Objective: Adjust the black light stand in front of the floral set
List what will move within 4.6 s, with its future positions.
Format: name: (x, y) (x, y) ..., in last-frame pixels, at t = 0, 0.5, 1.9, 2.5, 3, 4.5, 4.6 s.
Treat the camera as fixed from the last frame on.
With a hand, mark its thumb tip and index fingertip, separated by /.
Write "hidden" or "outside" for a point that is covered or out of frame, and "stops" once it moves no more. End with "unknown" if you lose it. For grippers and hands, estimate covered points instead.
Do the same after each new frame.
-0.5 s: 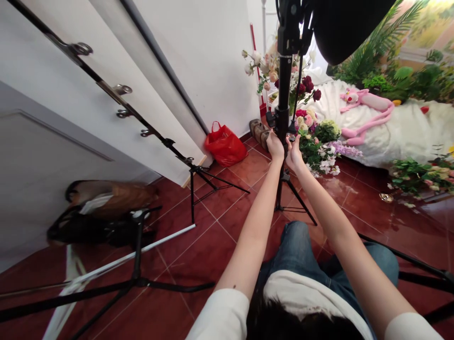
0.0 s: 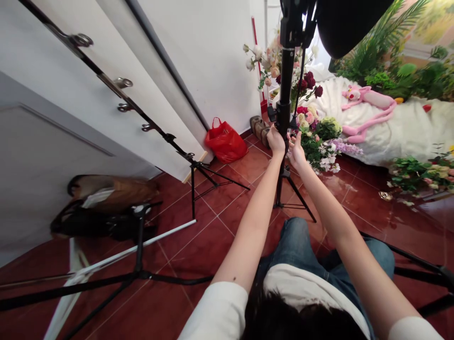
black light stand with softbox: (282, 130) hidden (379, 198) stops
black light stand with softbox: (441, 276) (441, 276) outside outside outside outside outside
right hand: (302, 131)/(285, 137) (397, 221)/(377, 214) outside outside outside outside outside

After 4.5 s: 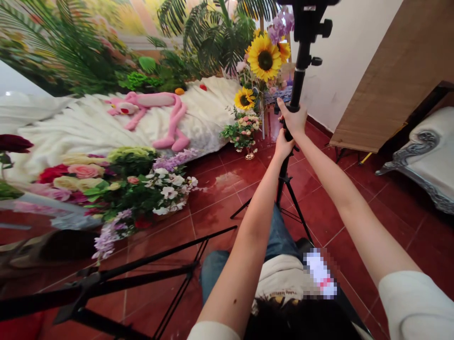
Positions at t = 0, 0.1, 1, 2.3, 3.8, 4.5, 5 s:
black light stand with softbox: (289, 132) (290, 132) (289, 135) (290, 137) (290, 141) (226, 222) (226, 222)
left hand: (299, 135)/(293, 129) (299, 135)/(293, 130) (299, 133)/(296, 132) (299, 134)/(295, 134) (246, 186)/(249, 185) outside outside
right hand: (276, 96)/(278, 108) (278, 99)/(284, 110) (294, 153)/(303, 154) (294, 150)/(300, 152) (297, 147)/(297, 158) (200, 199)/(211, 202) outside

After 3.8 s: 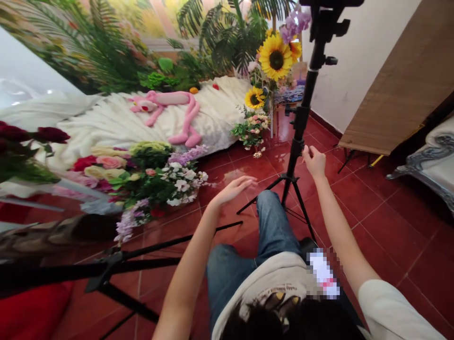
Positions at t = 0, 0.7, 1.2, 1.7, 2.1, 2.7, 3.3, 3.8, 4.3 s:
black light stand with softbox: (298, 140) (235, 214) stops
left hand: (254, 182)/(257, 182) outside outside outside outside outside outside outside outside
right hand: (305, 146)/(305, 157) (211, 192)/(220, 196) outside/(26, 263) outside outside outside outside unknown

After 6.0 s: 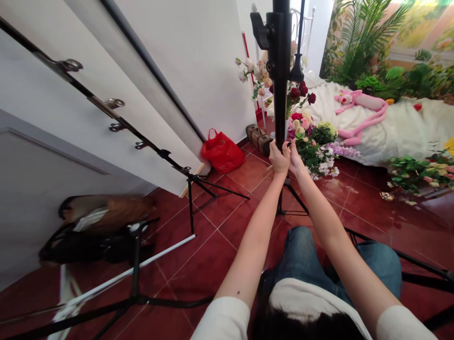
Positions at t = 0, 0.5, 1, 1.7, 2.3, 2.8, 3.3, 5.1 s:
black light stand with softbox: (279, 137) (280, 142) (292, 145) outside stops
left hand: (285, 141)/(279, 139) (285, 141)/(279, 139) (284, 142)/(277, 139) outside outside outside outside outside

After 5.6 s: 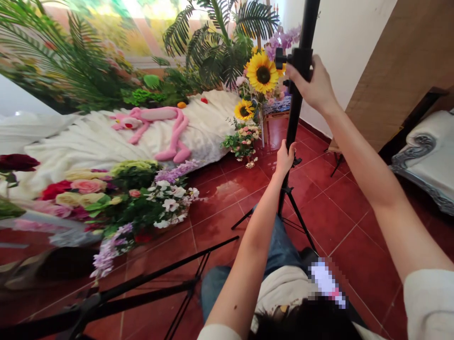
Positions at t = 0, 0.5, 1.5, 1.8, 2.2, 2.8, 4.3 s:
black light stand with softbox: (292, 136) (291, 139) (292, 138) (291, 140) (291, 140) (291, 140) (224, 254)
left hand: (295, 142)/(293, 145) (296, 141)/(293, 145) (294, 140)/(293, 145) (291, 139)/(292, 145) (291, 140)/(293, 146) (288, 142)/(292, 147) outside

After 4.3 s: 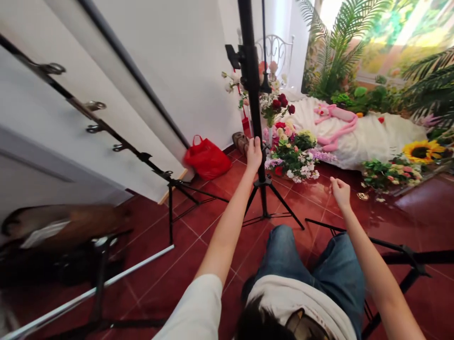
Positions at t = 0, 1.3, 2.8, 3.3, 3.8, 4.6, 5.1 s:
black light stand with softbox: (258, 137) (249, 131) (248, 131) (249, 134) (251, 134) stops
left hand: (257, 137)/(262, 142) (262, 141)/(257, 140) (262, 140)/(256, 141) (262, 141)/(257, 141) (264, 140)/(253, 135) (260, 144)/(252, 138) (259, 142)/(254, 140)
right hand: (332, 177)/(332, 190) (266, 146)/(264, 143) (274, 154)/(269, 150) (249, 107)/(281, 60) unknown

